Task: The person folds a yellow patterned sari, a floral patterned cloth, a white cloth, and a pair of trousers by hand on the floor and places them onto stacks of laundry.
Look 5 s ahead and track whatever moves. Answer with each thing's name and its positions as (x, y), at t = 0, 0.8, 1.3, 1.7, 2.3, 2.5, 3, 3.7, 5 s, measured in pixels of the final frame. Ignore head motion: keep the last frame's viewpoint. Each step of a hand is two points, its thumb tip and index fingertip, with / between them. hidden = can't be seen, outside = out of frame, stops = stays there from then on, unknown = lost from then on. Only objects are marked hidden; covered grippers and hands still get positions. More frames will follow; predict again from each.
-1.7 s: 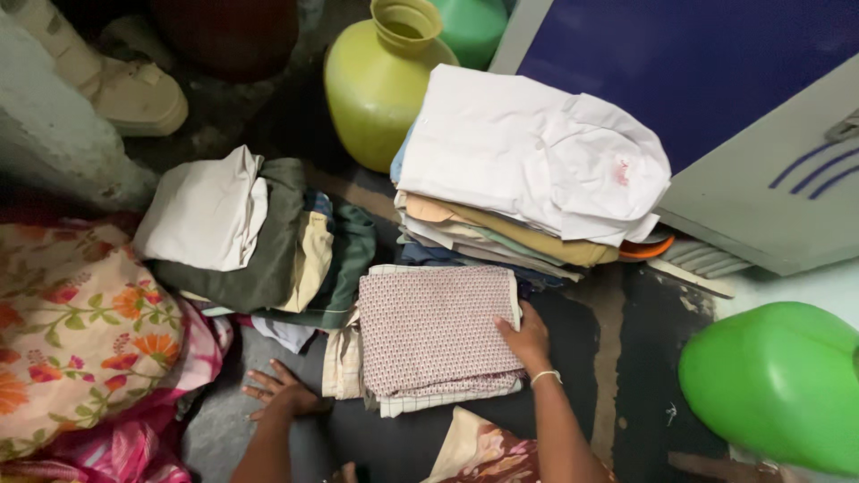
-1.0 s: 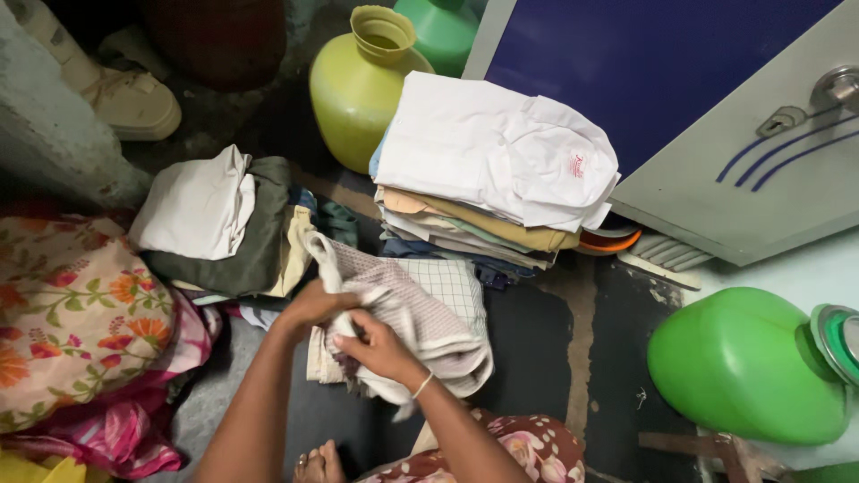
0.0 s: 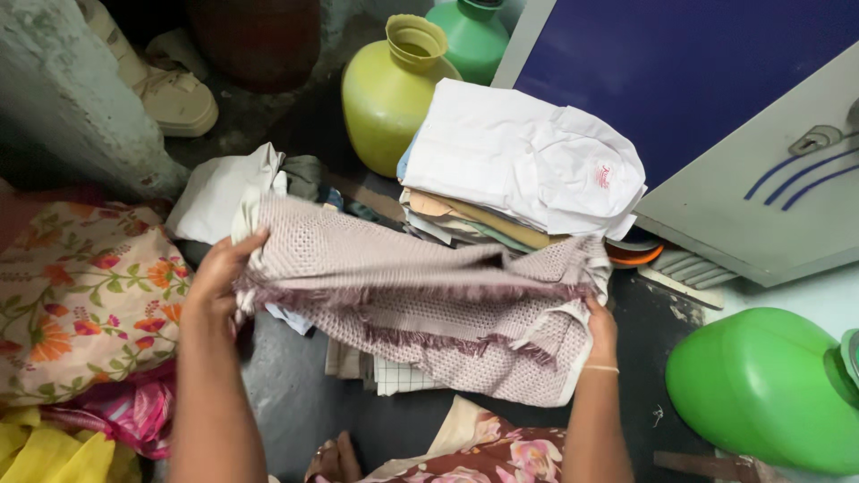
pink dotted cloth with maroon fringe: (423, 298) (393, 308) (395, 304) (419, 306) (430, 303) (430, 302) (417, 296) (416, 294) (423, 323)
left hand: (262, 233)/(273, 232) (286, 298)/(258, 283) (303, 286)/(304, 280) (373, 280)/(364, 248) (367, 266)/(368, 259) (360, 274)/(363, 267) (357, 253)/(362, 246) (373, 234)/(380, 230) (430, 297)/(424, 224)
right hand: (587, 291)/(575, 289) (415, 385)/(428, 331) (408, 383)/(422, 325) (408, 382)/(423, 326) (409, 383)/(427, 328) (414, 378)/(430, 325) (416, 275)/(432, 271) (424, 236)/(417, 229) (471, 271)/(470, 251)

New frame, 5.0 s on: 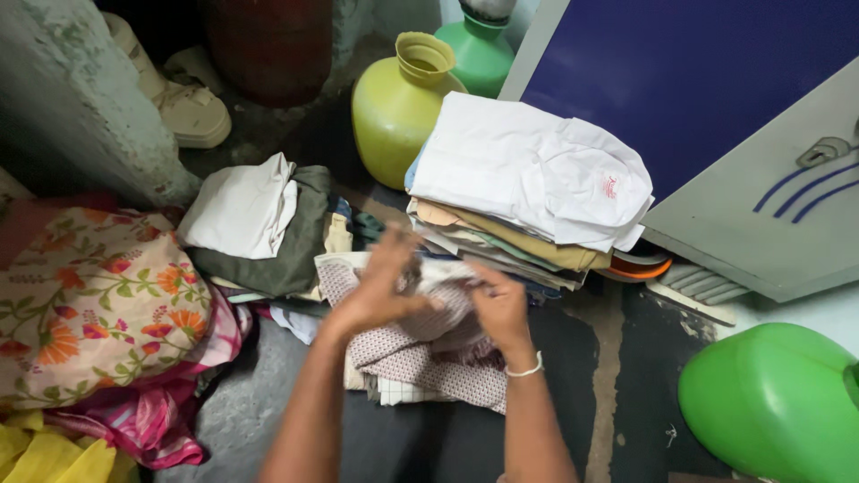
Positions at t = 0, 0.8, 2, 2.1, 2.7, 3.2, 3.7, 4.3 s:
pink dotted cloth with maroon fringe: (419, 331) (418, 316) (403, 301) (384, 298) (371, 303) (382, 305) (372, 295) (454, 301)
left hand: (426, 304)/(421, 232) (362, 244)/(373, 224) (215, 190)/(204, 172) (247, 203)/(206, 179) (250, 326)/(226, 361) (242, 337)/(260, 339) (245, 289)/(241, 290) (499, 348)/(493, 326)
right hand: (468, 280)/(467, 260) (463, 318)/(469, 300) (566, 258)/(583, 247) (539, 251)/(553, 243) (521, 322)/(540, 315) (549, 308)/(554, 307) (442, 341)/(439, 334) (553, 344)/(520, 335)

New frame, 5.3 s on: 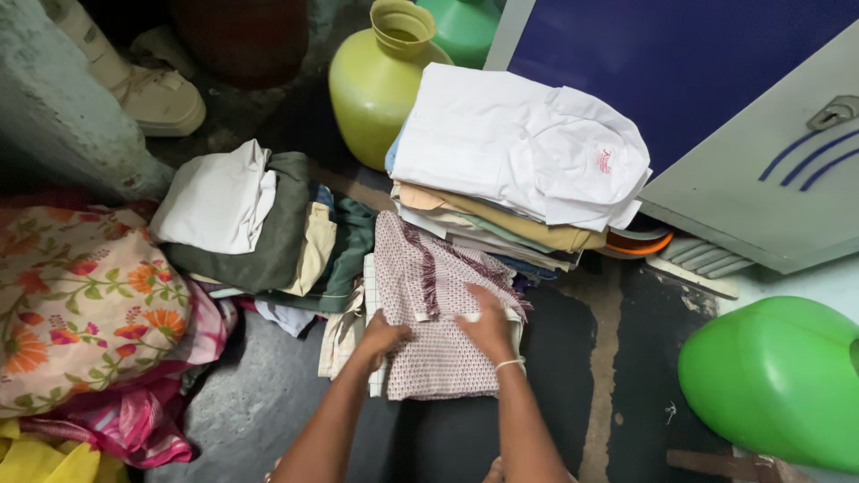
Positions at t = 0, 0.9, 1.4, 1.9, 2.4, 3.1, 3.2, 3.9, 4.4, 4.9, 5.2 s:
pink dotted cloth with maroon fringe: (440, 313) (434, 316) (437, 309) (391, 277) (421, 262) (395, 308) (400, 301) (428, 321) (425, 264) (407, 292) (398, 289)
left hand: (406, 331)/(394, 311) (389, 328)/(384, 320) (413, 309)/(419, 294) (428, 253)/(428, 216) (345, 264)/(364, 228) (342, 337)/(343, 325) (335, 303)/(341, 294) (305, 220)/(326, 219) (274, 240)/(280, 261) (307, 267)/(321, 278) (304, 263)/(305, 262)
right hand: (456, 318)/(467, 287) (496, 293)/(493, 288) (488, 278)/(511, 263) (474, 294)/(453, 304) (522, 297)/(490, 287) (457, 381)/(459, 377) (480, 339)/(477, 336) (558, 266)/(564, 242) (590, 296)/(583, 287) (500, 304)/(490, 317) (472, 294)/(482, 285)

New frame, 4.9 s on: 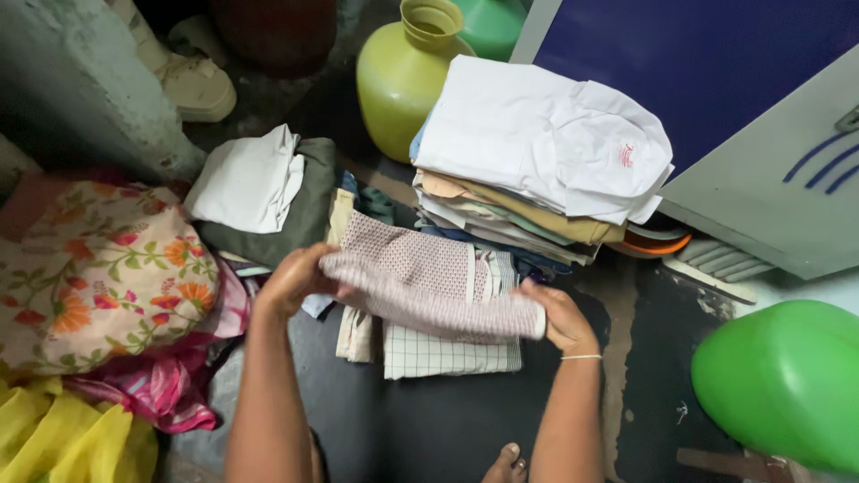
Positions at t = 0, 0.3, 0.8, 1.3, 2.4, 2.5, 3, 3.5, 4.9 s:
pink dotted cloth with maroon fringe: (427, 279) (412, 270) (408, 268) (420, 265) (237, 183) (257, 181) stops
white checked cloth with striped border: (451, 352) (451, 352) (451, 352) (451, 352) (451, 352) (451, 352) (451, 352) (452, 314) (426, 302)
left hand: (336, 248)/(347, 260) (330, 247)/(329, 246) (347, 276)/(344, 282) (414, 254)/(411, 249) (307, 245)/(282, 212) (312, 260)/(289, 217) (361, 279)/(349, 248) (415, 347)/(418, 324) (411, 287)/(424, 295)
right hand: (520, 294)/(509, 306) (490, 285)/(500, 277) (467, 307)/(499, 298) (479, 313)/(487, 313) (353, 270)/(374, 242) (365, 279)/(383, 251) (420, 348)/(435, 309) (498, 328)/(516, 332) (420, 319)/(442, 287)

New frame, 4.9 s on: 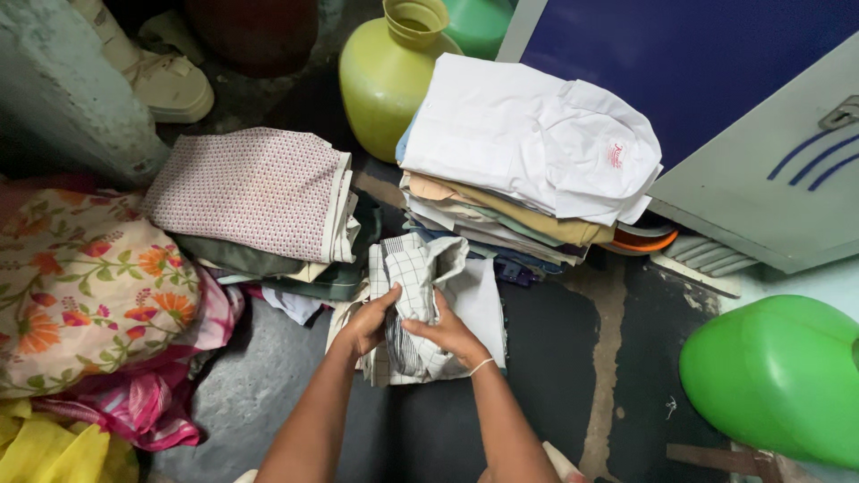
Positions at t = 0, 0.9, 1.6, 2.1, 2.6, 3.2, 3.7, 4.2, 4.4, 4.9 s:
white checked cloth with striped border: (413, 302) (424, 305) (423, 276) (383, 277) (352, 265) (354, 262) (321, 209) (313, 228) (328, 226) (318, 219)
left hand: (398, 286)/(412, 294) (431, 324)/(410, 301) (306, 237)/(308, 228) (283, 238)/(268, 207) (284, 232)/(258, 202) (318, 222)/(314, 188) (307, 218)/(320, 214) (254, 215)/(263, 207) (265, 196)/(267, 185) (326, 222)/(316, 195)
right hand: (407, 319)/(430, 285) (460, 296)/(446, 310) (557, 327)/(551, 311) (510, 307)/(516, 290) (441, 342)/(450, 324) (455, 332)/(460, 322) (352, 254)/(369, 208) (492, 324)/(499, 310) (522, 295)/(527, 287) (380, 273)/(393, 249)

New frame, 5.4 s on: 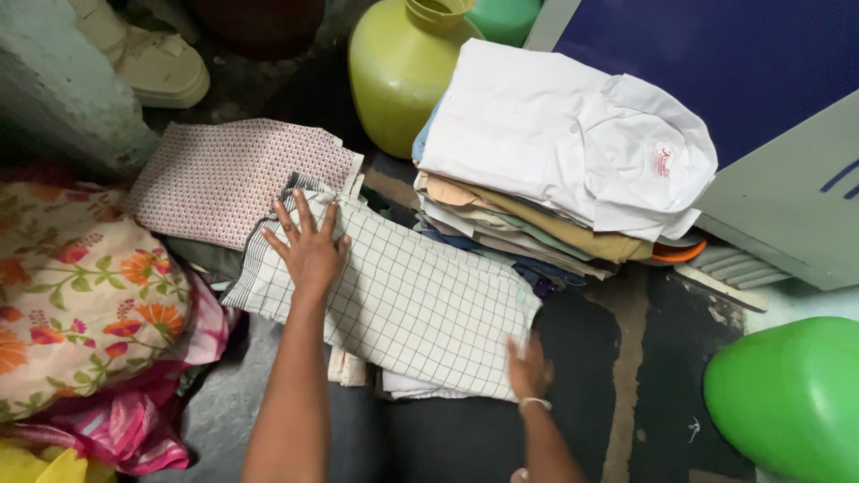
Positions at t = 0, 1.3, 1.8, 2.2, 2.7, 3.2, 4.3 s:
white checked cloth with striped border: (396, 295) (404, 298) (481, 328) (473, 329) (472, 326) (498, 314) (275, 192)
left hand: (349, 240)/(335, 205) (294, 282)/(263, 251) (506, 312)/(487, 254) (440, 297)/(421, 266) (440, 337)/(405, 316) (499, 283)/(498, 267) (291, 223)/(268, 196)
right hand: (509, 339)/(530, 333) (410, 345)/(431, 313) (566, 336)/(536, 325) (527, 334)/(525, 326) (505, 333)/(516, 323) (532, 302)/(508, 292) (351, 247)/(354, 242)

